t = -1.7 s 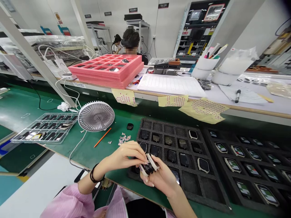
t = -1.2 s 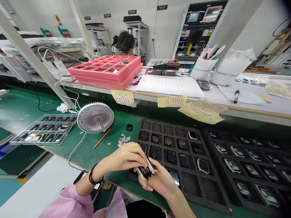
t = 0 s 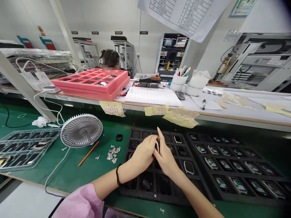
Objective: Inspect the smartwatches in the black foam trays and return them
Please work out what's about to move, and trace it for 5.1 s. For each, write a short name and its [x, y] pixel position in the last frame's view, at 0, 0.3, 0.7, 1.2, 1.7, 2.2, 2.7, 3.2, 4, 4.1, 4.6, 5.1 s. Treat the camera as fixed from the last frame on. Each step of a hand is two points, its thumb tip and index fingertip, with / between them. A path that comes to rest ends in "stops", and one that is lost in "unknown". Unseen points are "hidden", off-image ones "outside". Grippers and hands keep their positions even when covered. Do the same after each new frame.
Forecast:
stack of black and silver smartwatches: [157, 146] [153, 144] [156, 148] [158, 139] [158, 138] [158, 139] [154, 134] [153, 133] [152, 136] [152, 136] [153, 135] [163, 135]
silver-framed smartwatch: hidden hidden [152, 148] [140, 133] [145, 135] [144, 135] [138, 127] [137, 128] [137, 131] [137, 130] [140, 131] [137, 133]
left hand: [151, 150]/[161, 140] [155, 150]/[159, 138] [162, 157]/[163, 142] [149, 134]/[146, 131] [148, 131]/[148, 130] [147, 132]/[147, 131] [141, 127]/[142, 125] [139, 128]/[140, 126] [138, 131]/[140, 129] [138, 131]/[141, 129] [142, 135]/[145, 128] [162, 138]/[166, 130]
right hand: [151, 145]/[157, 129] [156, 145]/[157, 127] [154, 150]/[151, 145] [156, 136]/[154, 135] [156, 136]/[156, 135] [156, 137]/[156, 136] [152, 133]/[153, 131] [150, 132]/[151, 131] [150, 134]/[150, 133] [150, 134]/[150, 133] [151, 134]/[151, 132] [162, 130]/[160, 132]

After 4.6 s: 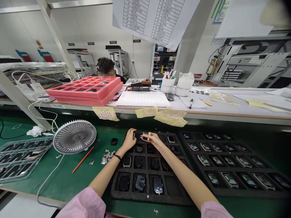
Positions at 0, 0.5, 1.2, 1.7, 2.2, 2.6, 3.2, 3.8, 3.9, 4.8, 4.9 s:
stack of black and silver smartwatches: [145, 137] [155, 136] hidden hidden hidden hidden hidden hidden hidden hidden hidden
stack of mostly black smartwatches: hidden hidden hidden hidden hidden [172, 136] [177, 147] [164, 148] [164, 147] [153, 146] [151, 146]
left hand: [136, 138]/[138, 131] [155, 139]/[158, 131] [145, 140]/[148, 133] [143, 141]/[148, 137] [172, 141]/[172, 137] [173, 141]/[175, 135] [179, 154]/[180, 147] [163, 154]/[169, 149] [165, 154]/[168, 145] unknown
right hand: [143, 135]/[144, 135] [154, 132]/[153, 133] [161, 136]/[158, 132] [153, 137]/[149, 134] [152, 148]/[148, 140] [151, 151]/[147, 143] [146, 172]/[139, 167] [142, 167]/[137, 162] [144, 168]/[138, 163] [150, 151]/[144, 148] [153, 142]/[149, 139]

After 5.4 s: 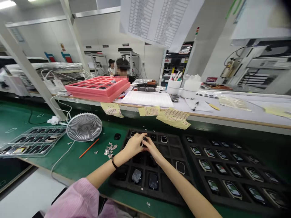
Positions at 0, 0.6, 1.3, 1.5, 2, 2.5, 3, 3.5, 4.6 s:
stack of mostly black smartwatches: [145, 142] [140, 149] [140, 150] [140, 149] [138, 153] [135, 158] [138, 154] [138, 155] [138, 157]
left hand: [141, 146]/[146, 135] [120, 146]/[120, 145] [118, 145]/[120, 147] [127, 151]/[130, 151] [130, 158]/[134, 159] [131, 161]/[129, 157] [116, 149]/[114, 152] [130, 158]/[133, 159] [131, 161]/[135, 163]
right hand: [142, 140]/[142, 137] [138, 144]/[136, 142] [140, 144]/[135, 143] [141, 143]/[135, 143] [139, 146]/[132, 146] [133, 153]/[127, 151] [137, 148]/[131, 146] [137, 148]/[131, 151] [136, 151]/[133, 157]

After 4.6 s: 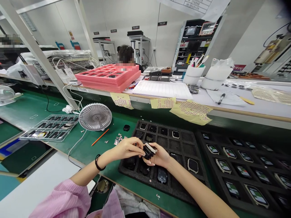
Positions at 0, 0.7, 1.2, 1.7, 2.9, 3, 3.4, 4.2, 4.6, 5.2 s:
stack of mostly black smartwatches: [149, 151] [148, 153] [146, 154] [148, 146] [154, 144] [155, 142] [156, 143] [153, 143] stops
left hand: [142, 154]/[146, 156] [142, 158]/[144, 158] [141, 155]/[137, 151] [127, 137]/[124, 138] [150, 140]/[149, 141] [151, 141]/[152, 139] [154, 156]/[152, 139] [123, 139]/[121, 142] [124, 137]/[122, 138] [145, 133]/[147, 132]
right hand: [147, 144]/[143, 150] [146, 146]/[143, 155] [143, 148]/[137, 154] [148, 141]/[140, 139] [152, 139]/[151, 131] [154, 138]/[153, 131] [155, 138]/[153, 132] [153, 138]/[150, 133] [152, 138]/[150, 133] [154, 137]/[152, 131]

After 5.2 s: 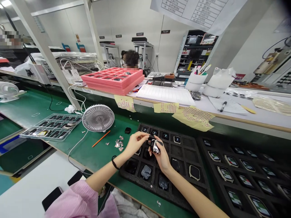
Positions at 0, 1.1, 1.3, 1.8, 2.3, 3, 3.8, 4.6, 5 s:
stack of mostly black smartwatches: [154, 146] [163, 144] [162, 139] [162, 138] [161, 140] [165, 138] [162, 140] [162, 138] [163, 137]
left hand: [148, 137]/[149, 136] [158, 137]/[150, 154] [161, 146]/[163, 136] [159, 141]/[165, 135] [164, 147]/[166, 136] [158, 132]/[154, 129] [155, 133]/[156, 131] stops
right hand: [156, 141]/[154, 135] [164, 140]/[166, 131] [162, 137]/[165, 129] [159, 137]/[162, 129] [161, 140]/[159, 138] [164, 135]/[163, 134] [160, 138]/[159, 136] stops

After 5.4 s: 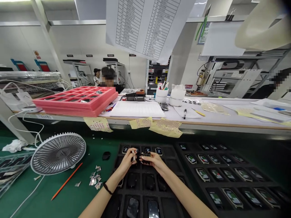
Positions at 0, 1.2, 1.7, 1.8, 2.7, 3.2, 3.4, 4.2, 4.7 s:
stack of mostly black smartwatches: [145, 158] [161, 155] [164, 161] [161, 159] hidden hidden hidden hidden hidden
bunch of black smartwatches: hidden hidden hidden hidden [160, 148] [139, 160] [138, 161] [123, 160] [122, 161]
left hand: [136, 153]/[136, 150] [152, 163]/[154, 157] [166, 168]/[167, 155] [164, 169]/[164, 155] [162, 150]/[164, 149] [136, 167]/[142, 160] [133, 166]/[139, 158] [120, 166]/[126, 156] [119, 167]/[127, 158]
right hand: [142, 158]/[141, 154] [159, 155]/[158, 152] [166, 157]/[163, 157] [167, 155]/[165, 153] [175, 159]/[171, 155] [172, 159]/[168, 154] [168, 152]/[166, 147] [163, 153]/[163, 148] unknown

